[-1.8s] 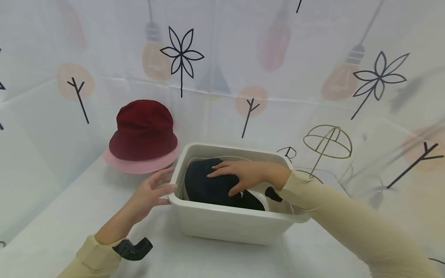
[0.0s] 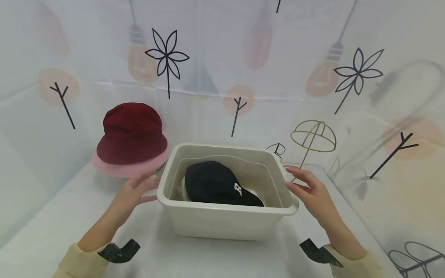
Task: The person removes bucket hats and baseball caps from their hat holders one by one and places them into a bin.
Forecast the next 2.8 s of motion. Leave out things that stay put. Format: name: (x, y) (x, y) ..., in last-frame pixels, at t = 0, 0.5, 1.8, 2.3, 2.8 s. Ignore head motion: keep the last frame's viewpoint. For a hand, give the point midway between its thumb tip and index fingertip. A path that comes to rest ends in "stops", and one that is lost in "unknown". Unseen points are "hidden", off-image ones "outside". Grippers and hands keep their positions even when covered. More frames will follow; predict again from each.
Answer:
dark red bucket hat: (132, 134) (132, 134) (137, 124) (135, 118) hidden
left hand: (160, 173) (126, 134) (115, 107) (114, 99) unknown

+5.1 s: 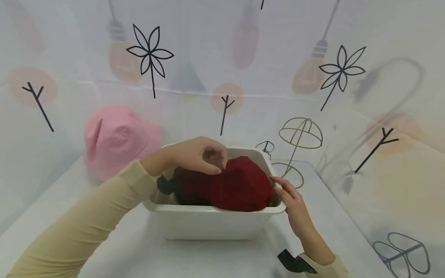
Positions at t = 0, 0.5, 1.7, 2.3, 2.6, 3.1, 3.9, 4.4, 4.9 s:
dark red bucket hat: (229, 185) (237, 177) (231, 179) stops
pink bucket hat: (121, 142) (121, 142) (121, 142) (121, 142) (121, 142) (119, 144) (110, 122) (118, 102) hidden
left hand: (228, 174) (231, 186) (201, 157) (126, 138) (103, 136) (99, 145) (78, 107) (87, 77) unknown

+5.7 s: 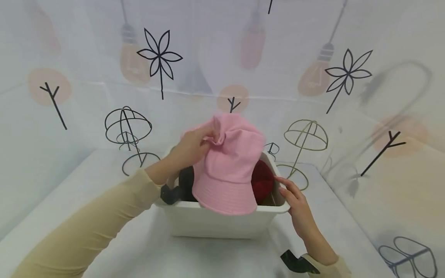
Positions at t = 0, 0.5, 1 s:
left hand: (217, 141) (240, 164) unknown

